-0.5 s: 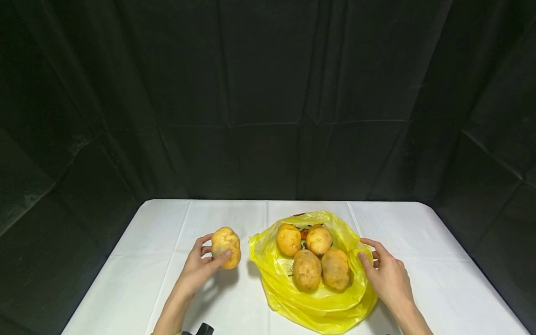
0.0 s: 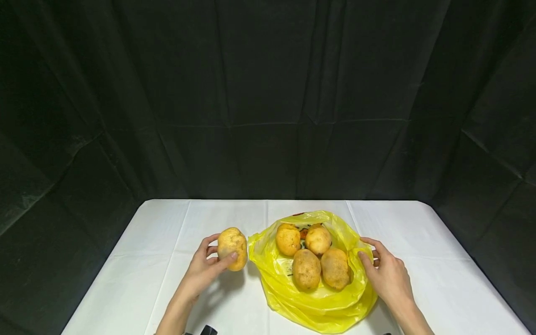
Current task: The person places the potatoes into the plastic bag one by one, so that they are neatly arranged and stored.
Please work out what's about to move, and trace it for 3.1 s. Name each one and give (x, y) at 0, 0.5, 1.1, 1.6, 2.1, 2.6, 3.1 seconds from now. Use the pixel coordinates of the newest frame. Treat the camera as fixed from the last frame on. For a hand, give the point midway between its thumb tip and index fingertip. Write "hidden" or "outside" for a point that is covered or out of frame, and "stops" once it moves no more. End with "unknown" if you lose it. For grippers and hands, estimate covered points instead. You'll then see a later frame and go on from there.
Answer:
large yellow potato: (232, 249) (243, 254) (253, 254) (266, 262) (277, 266) stops
left hand: (241, 239) (251, 244) (261, 244) (272, 249) (283, 253) stops

